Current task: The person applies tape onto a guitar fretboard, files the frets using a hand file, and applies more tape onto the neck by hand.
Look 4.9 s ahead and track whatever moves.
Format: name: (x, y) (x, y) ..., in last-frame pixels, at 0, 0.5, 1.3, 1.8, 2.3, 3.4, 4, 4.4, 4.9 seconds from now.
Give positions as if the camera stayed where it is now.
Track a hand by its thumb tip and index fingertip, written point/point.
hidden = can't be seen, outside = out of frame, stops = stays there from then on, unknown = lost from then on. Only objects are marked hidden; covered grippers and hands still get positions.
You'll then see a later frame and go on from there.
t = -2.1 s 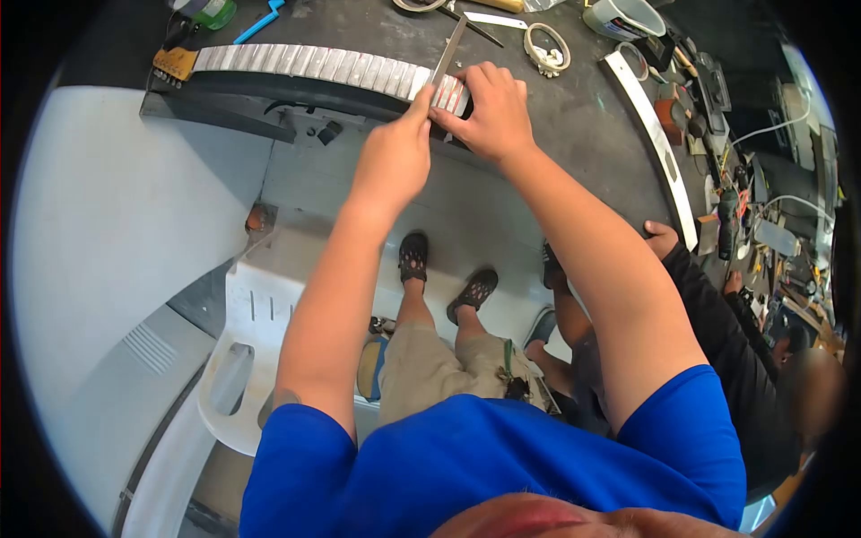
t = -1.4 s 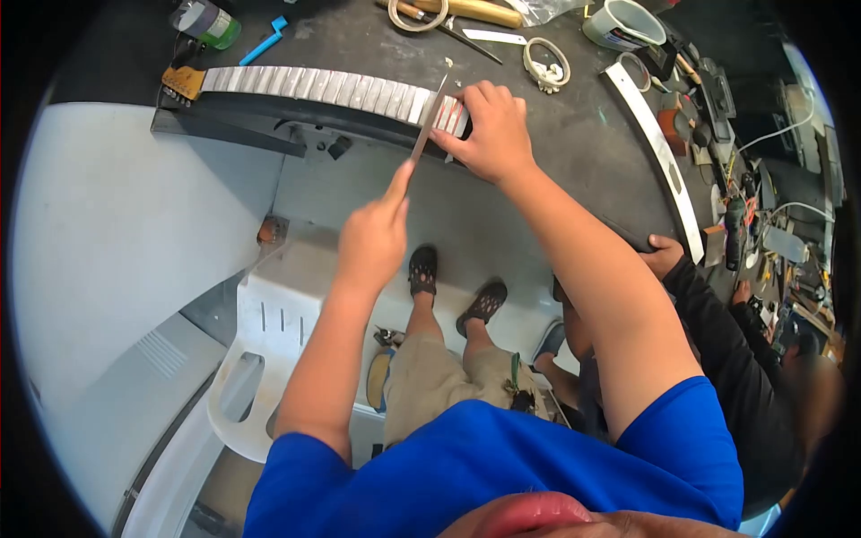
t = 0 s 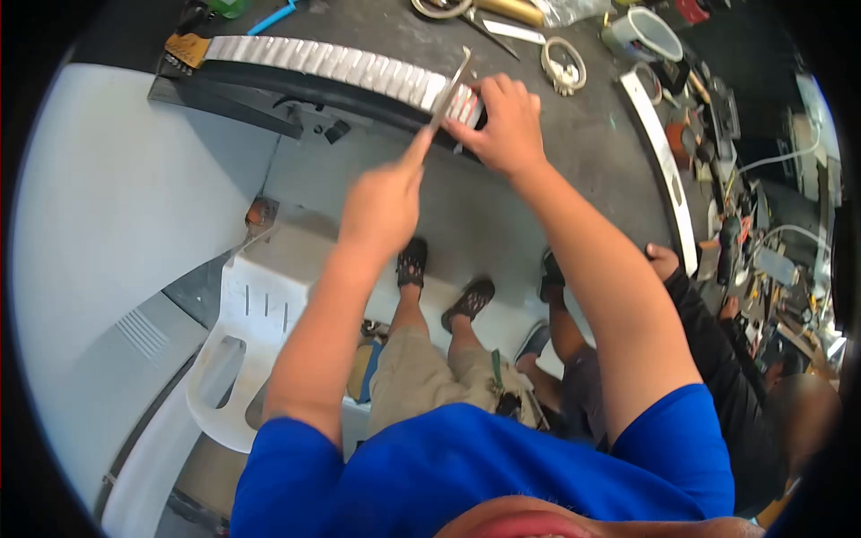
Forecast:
metal hand file: (441, 108) (392, 283) (373, 165) (432, 130) (453, 91) (427, 146) (460, 79) (460, 80) (440, 114)
left hand: (417, 175)/(424, 130) (388, 315)/(383, 294) (358, 232)/(362, 205) (407, 185)/(411, 150) (428, 149)/(434, 116) (405, 223)/(406, 185) (433, 146)/(442, 108) (436, 138)/(443, 103) (421, 180)/(425, 143)

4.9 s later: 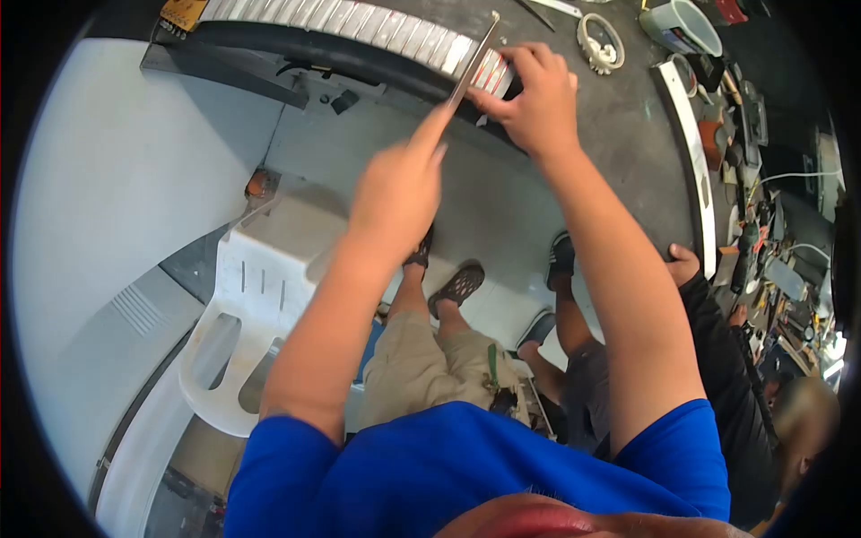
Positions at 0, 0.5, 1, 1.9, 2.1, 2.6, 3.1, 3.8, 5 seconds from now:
metal hand file: (467, 78) (442, 132) (453, 108) (465, 91) (477, 67) (454, 108) (442, 135) (488, 51) (495, 41)
left hand: (441, 152)/(448, 110) (419, 199)/(425, 155) (428, 186)/(435, 145) (440, 165)/(447, 118) (456, 125)/(461, 78) (426, 185)/(432, 141) (419, 196)/(430, 151) (460, 115)/(469, 74) (467, 97)/(474, 58)

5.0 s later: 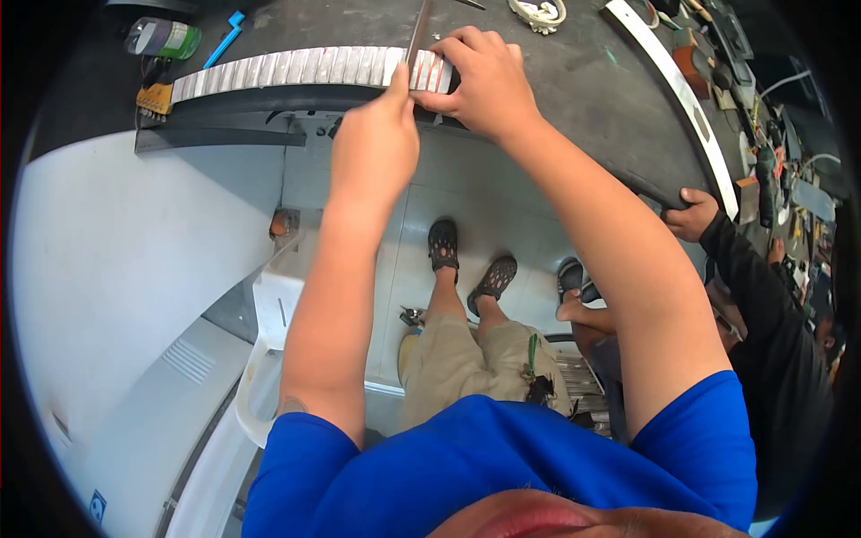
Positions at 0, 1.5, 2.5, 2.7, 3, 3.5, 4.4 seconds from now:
metal hand file: (414, 43) (394, 149) (383, 159) (391, 152) (402, 98) (408, 63) (407, 76)
left hand: (407, 104)/(402, 66) (392, 221)/(382, 181) (379, 242)/(368, 199) (382, 230)/(374, 191) (401, 151)/(397, 116) (407, 115)/(404, 72) (403, 134)/(399, 92)

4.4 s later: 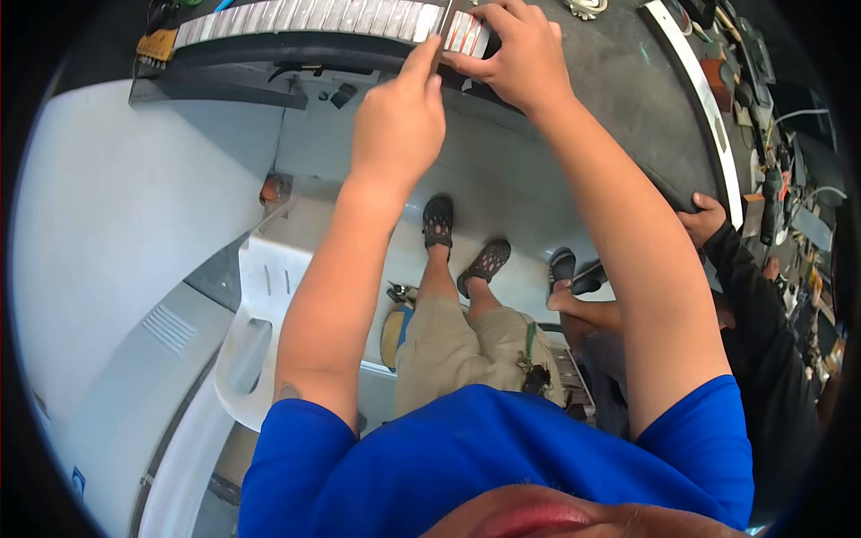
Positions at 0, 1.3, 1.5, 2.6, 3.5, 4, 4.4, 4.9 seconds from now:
metal hand file: (443, 34) (448, 34) (419, 117) (426, 135) (447, 35) (419, 127) (440, 130) (456, 8)
left hand: (429, 94)/(430, 49) (435, 88)/(436, 45) (407, 179)/(403, 132) (408, 227)/(407, 183) (440, 65)/(440, 28) (401, 225)/(397, 173) (419, 225)/(421, 177) (428, 86)/(441, 32)
right hand: (448, 58)/(475, 20) (451, 58)/(482, 23) (448, 59)/(478, 24) (452, 59)/(481, 26) (455, 59)/(486, 26) (469, 58)/(497, 20) stops

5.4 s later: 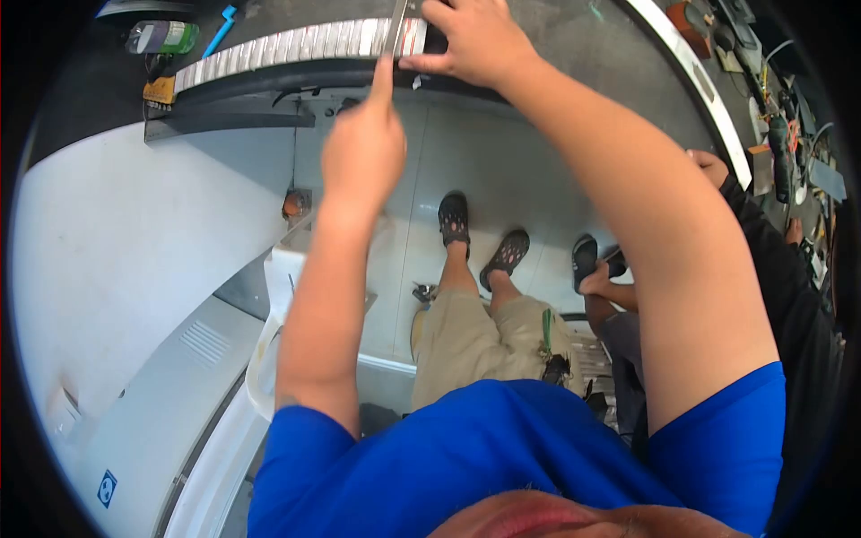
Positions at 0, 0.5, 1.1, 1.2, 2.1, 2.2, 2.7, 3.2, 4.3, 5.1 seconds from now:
metal hand file: (393, 38) (396, 29) (369, 112) (372, 125) (331, 103) (344, 92) (384, 108) (407, 26) (390, 100) (395, 117)
left hand: (386, 111)/(385, 65) (386, 77)/(386, 33) (375, 210)/(357, 161) (373, 219)/(356, 170) (338, 197)/(317, 145) (348, 187)/(330, 132) (383, 206)/(374, 150) (395, 100)/(395, 51) (392, 177)/(385, 132) (396, 179)/(391, 130)
right hand: (415, 48)/(430, 11) (424, 36)/(436, 10) outside outside (417, 40)/outside (412, 63)/(422, 8) (425, 73)/(439, 29) (421, 72)/(434, 25) (428, 76)/(438, 34) (427, 67)/(436, 30)

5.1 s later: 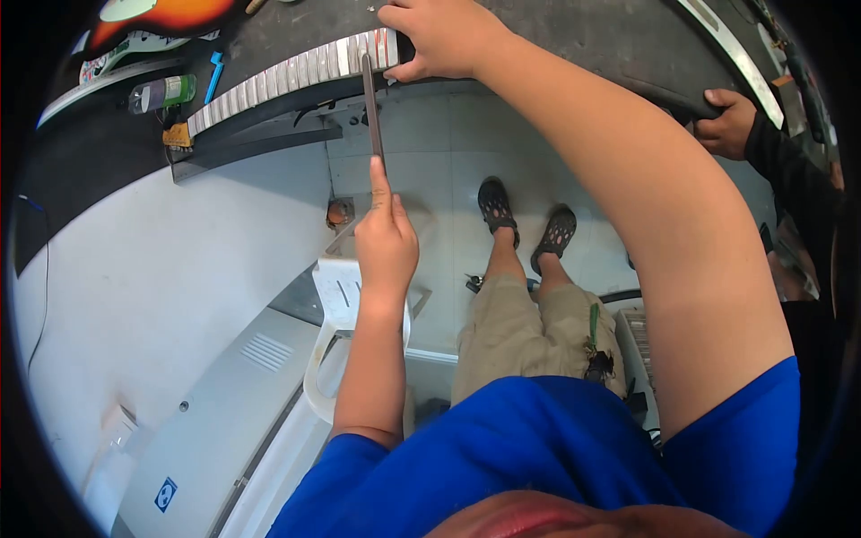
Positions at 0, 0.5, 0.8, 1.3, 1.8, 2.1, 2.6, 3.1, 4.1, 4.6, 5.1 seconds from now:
metal hand file: (373, 121) (369, 93) (371, 112) (370, 111) (365, 64) (376, 135) (369, 100) (365, 56) (321, 81) (297, 150) (263, 86)
left hand: (390, 179)/(369, 134) (385, 166)/(366, 122) (381, 175)/(363, 133) (387, 182)/(366, 141) (373, 131)/(358, 88) (388, 194)/(368, 153) (382, 169)/(364, 125) (374, 90)/(359, 50) (334, 99)/(314, 67) (320, 195)/(294, 164) (276, 113)/(255, 80)
right hand: (398, 64)/(395, 25) (398, 65)/(395, 30) (399, 63)/(396, 29) (398, 66)/(396, 35) (397, 64)/(396, 36) (398, 61)/(397, 34) (398, 57)/(396, 34) (400, 52)/(400, 31) (395, 49)/(396, 32) outside outside

